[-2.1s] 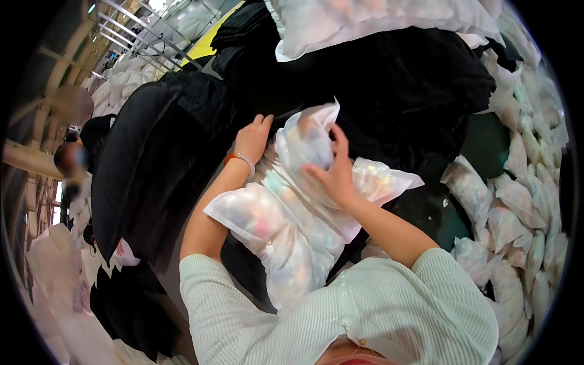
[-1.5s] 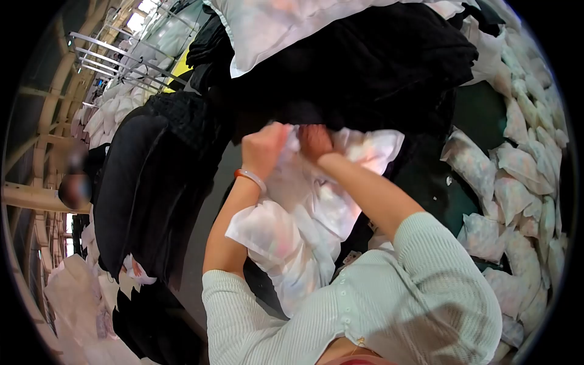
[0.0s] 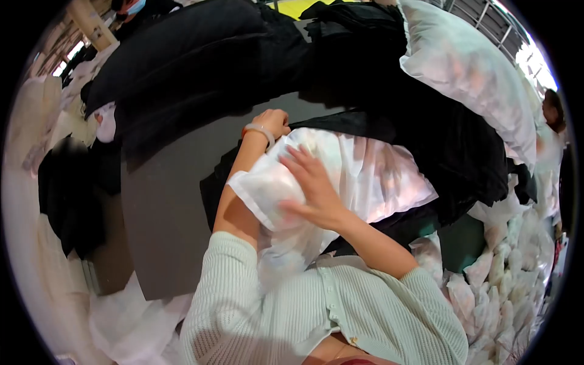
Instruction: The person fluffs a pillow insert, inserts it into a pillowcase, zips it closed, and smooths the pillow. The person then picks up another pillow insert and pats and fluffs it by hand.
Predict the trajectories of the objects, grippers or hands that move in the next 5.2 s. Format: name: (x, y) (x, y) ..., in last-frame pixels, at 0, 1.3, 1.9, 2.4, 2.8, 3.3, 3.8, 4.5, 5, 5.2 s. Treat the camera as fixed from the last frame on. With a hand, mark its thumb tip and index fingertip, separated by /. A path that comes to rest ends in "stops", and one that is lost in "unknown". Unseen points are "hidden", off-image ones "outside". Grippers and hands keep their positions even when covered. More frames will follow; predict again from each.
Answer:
white pillow insert with multicolored filling: (328, 187) (301, 218) (318, 194) (330, 192) (351, 188) (352, 175) (337, 161) (314, 175) (324, 189) (320, 192)
black velvet pillowcase: (338, 126) (281, 159) (282, 150) (321, 124) (336, 123) (376, 212) (354, 206) (364, 203) (385, 212) (379, 216)
left hand: (285, 129)/(283, 127) (239, 187)/(233, 187) (251, 198)/(244, 197) (281, 153)/(279, 151) (302, 160)/(302, 152) (391, 161)/(409, 142) (368, 123)/(375, 104) (345, 140)/(354, 136) (377, 171)/(379, 168) (379, 173)/(380, 170)
right hand: (286, 195)/(286, 161) (270, 194)/(268, 176) (259, 200)/(259, 196) (307, 198)/(304, 173) (381, 183)/(384, 170) (410, 175)/(401, 166) (365, 163)/(365, 152) (377, 175)/(376, 166) (395, 182)/(399, 174) (386, 181)/(389, 171)

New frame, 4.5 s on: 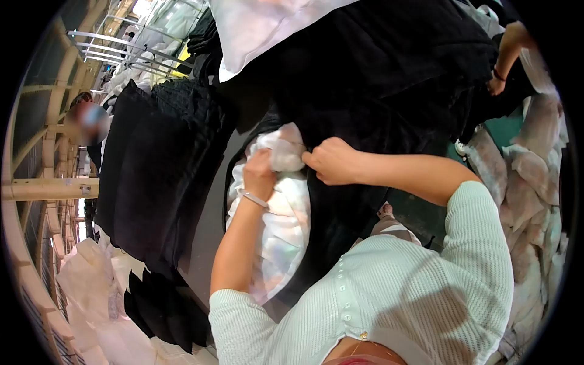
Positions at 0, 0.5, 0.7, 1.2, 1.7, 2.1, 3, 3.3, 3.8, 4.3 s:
white pillow insert with multicolored filling: (276, 208) (301, 204) (300, 209) (280, 249) (255, 230) (258, 227) (292, 210) (292, 211) (262, 219) (236, 236)
black velvet pillowcase: (328, 205) (354, 200) (350, 210) (223, 226) (275, 277) (292, 258) (225, 274) (226, 276) (263, 264) (253, 269)
left hand: (271, 163)/(275, 153) (334, 151)/(335, 144) (335, 152)/(336, 146) (237, 300)/(242, 301) (260, 263)/(256, 255) (278, 244)/(270, 239) (270, 291)/(266, 290) (247, 275)/(245, 282) (240, 254)/(236, 261) (254, 259)/(247, 258)
right hand: (321, 171)/(313, 162) (343, 163)/(338, 154) (329, 172)/(321, 164) (329, 262)/(302, 255) (239, 241)/(212, 239) (242, 232)/(216, 240) (308, 262)/(306, 262) (286, 267)/(283, 264) (312, 238)/(302, 227) (244, 243)/(240, 235)

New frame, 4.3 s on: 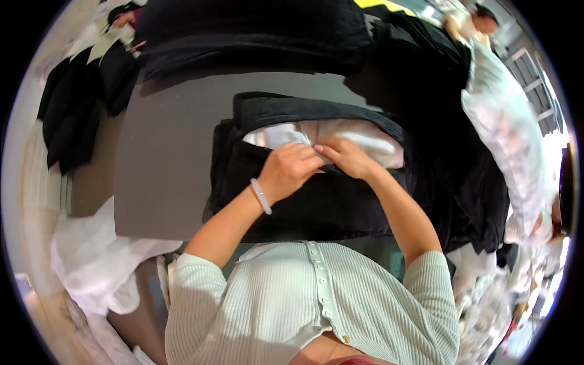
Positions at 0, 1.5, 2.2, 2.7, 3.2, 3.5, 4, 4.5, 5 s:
white pillow insert with multicolored filling: (324, 137) (311, 179) (311, 179) (311, 179) (311, 179) (311, 179) hidden hidden hidden
black velvet pillowcase: (315, 178) (289, 185) (287, 177) (279, 173) (288, 182) (288, 184) (307, 178) (362, 192) (396, 207)
left hand: (320, 171)/(317, 164) (231, 163)/(226, 157) (219, 151)/(219, 151) (220, 156)/(218, 160) (215, 157)/(219, 157) (223, 156)/(227, 145) (218, 144)/(221, 139) (347, 177)/(362, 166) (412, 191)/(415, 187)
right hand: (321, 150)/(318, 139) (282, 165)/(284, 150) (284, 166)/(283, 155) (248, 181)/(240, 172) (230, 159)/(234, 158) (227, 157)/(234, 158) (372, 175)/(378, 187) (401, 202)/(401, 202) (408, 198)/(403, 201)

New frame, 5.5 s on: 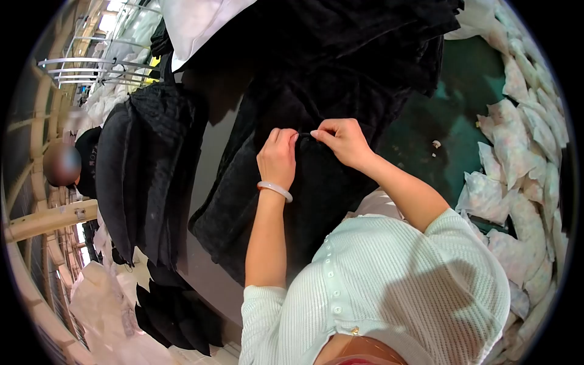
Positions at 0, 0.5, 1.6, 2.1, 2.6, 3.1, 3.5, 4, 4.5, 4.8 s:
black velvet pillowcase: (297, 182) (296, 180) (300, 185) (296, 188) (291, 187) (283, 187) (277, 204) (264, 219) (194, 231) (244, 220)
left hand: (294, 134)/(295, 135) (301, 147)/(299, 140) (302, 155)/(300, 144) (288, 156)/(283, 155) (283, 155)/(279, 154) (288, 157)/(284, 155) (240, 224)/(230, 210) (236, 277)/(231, 275) (179, 310)/(177, 292) (227, 285)/(227, 273)
right hand: (313, 134)/(319, 136) (313, 138)/(312, 143) (325, 147)/(324, 137) (305, 152)/(301, 126) (315, 146)/(310, 118) (308, 145)/(299, 118) (310, 148)/(302, 145) (287, 180)/(266, 155) (237, 119)/(219, 86) (329, 115)/(309, 120)

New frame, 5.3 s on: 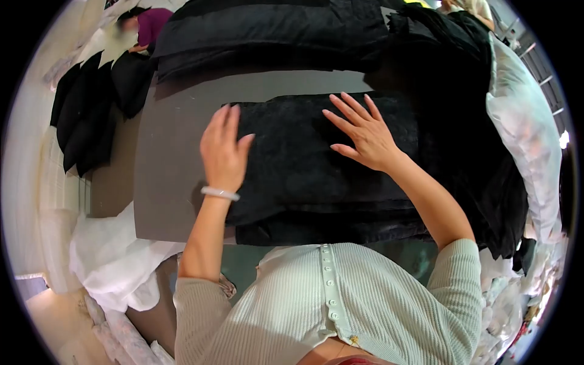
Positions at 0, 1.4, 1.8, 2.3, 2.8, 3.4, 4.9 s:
black velvet pillowcase: (315, 155) (343, 145) (344, 136) (339, 155) (440, 251) (461, 347) (534, 241)
left hand: (249, 134)/(235, 108) (333, 133)/(332, 105) (313, 132)/(306, 101) (235, 155)/(231, 155) (392, 226)/(382, 178) (485, 305)/(490, 298) (489, 292)/(488, 288)
right hand: (334, 144)/(328, 111) (374, 140)/(374, 115) (390, 136)/(397, 112) (412, 159)/(422, 164) (430, 319)/(435, 300) outside (531, 250)/(527, 250)

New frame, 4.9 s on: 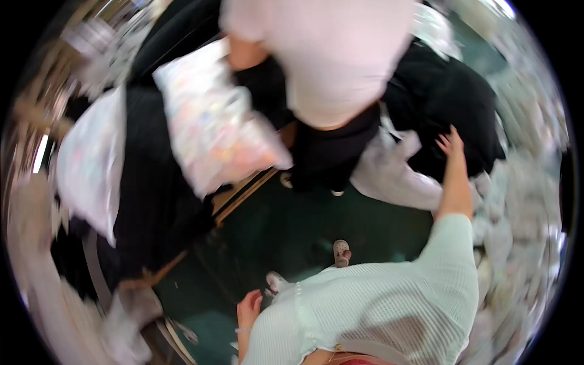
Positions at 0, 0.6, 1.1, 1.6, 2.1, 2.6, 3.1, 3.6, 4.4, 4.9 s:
white pillow insert with multicolored filling: hidden outside outside outside outside outside outside (134, 354) (94, 268) (115, 257)
left hand: (259, 297)/(257, 291) (206, 347)/(205, 344) (189, 343)/(189, 342) (226, 344)/(227, 342) outside outside outside outside (84, 277)/(80, 274) (99, 270)/(92, 261)
right hand: (450, 124)/(449, 130) (261, 265)/(263, 261) (114, 283)/(114, 281) (131, 267)/(120, 266) (139, 316)/(132, 319) (162, 337)/(157, 336) (169, 336)/(165, 334) (126, 360)/(129, 357) (92, 256)/(88, 247) (110, 285)/(104, 274)

